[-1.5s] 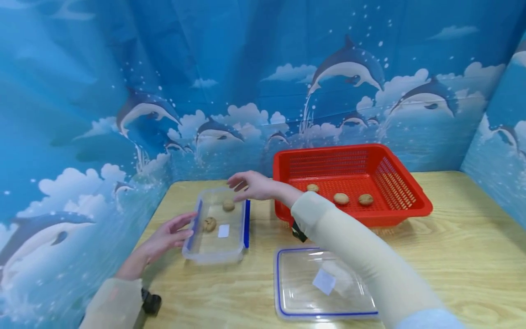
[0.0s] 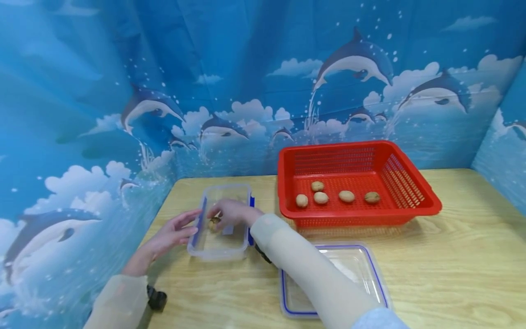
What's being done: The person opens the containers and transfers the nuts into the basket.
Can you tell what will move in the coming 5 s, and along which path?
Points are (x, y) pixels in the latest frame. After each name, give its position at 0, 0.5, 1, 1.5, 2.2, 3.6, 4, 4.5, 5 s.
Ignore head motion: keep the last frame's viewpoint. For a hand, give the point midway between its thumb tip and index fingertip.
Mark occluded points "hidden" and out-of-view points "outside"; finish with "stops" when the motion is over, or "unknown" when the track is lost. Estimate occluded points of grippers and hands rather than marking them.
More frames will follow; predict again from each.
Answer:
walnut with dark cracks: (215, 223) (217, 231) (217, 224) (227, 207) (269, 175) (333, 195) stops
right hand: (210, 224) (214, 231) (215, 225) (225, 208) (266, 177) (331, 196) (326, 187) (282, 179) (239, 193)

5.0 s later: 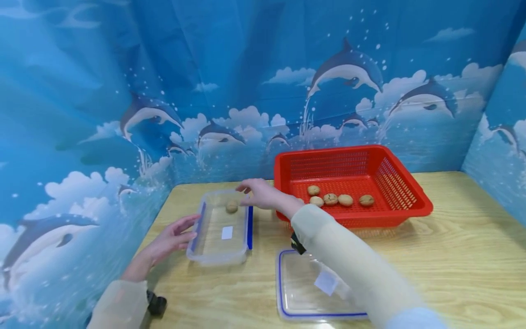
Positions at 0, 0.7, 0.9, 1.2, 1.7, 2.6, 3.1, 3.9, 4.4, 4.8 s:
plain tan walnut: (232, 207) (232, 207) (230, 206) (230, 206) (230, 208) (222, 223) (221, 229) (224, 215) (267, 185) (311, 176)
right hand: (236, 197) (223, 206) (225, 207) (226, 206) (227, 208) (217, 223) (218, 229) (222, 214) (265, 186) (309, 178)

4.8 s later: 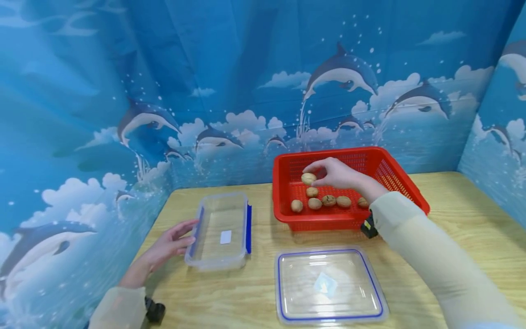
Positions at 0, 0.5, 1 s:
plain tan walnut: (308, 178) (353, 181) (354, 190)
right hand: (307, 180) (352, 182) (352, 191)

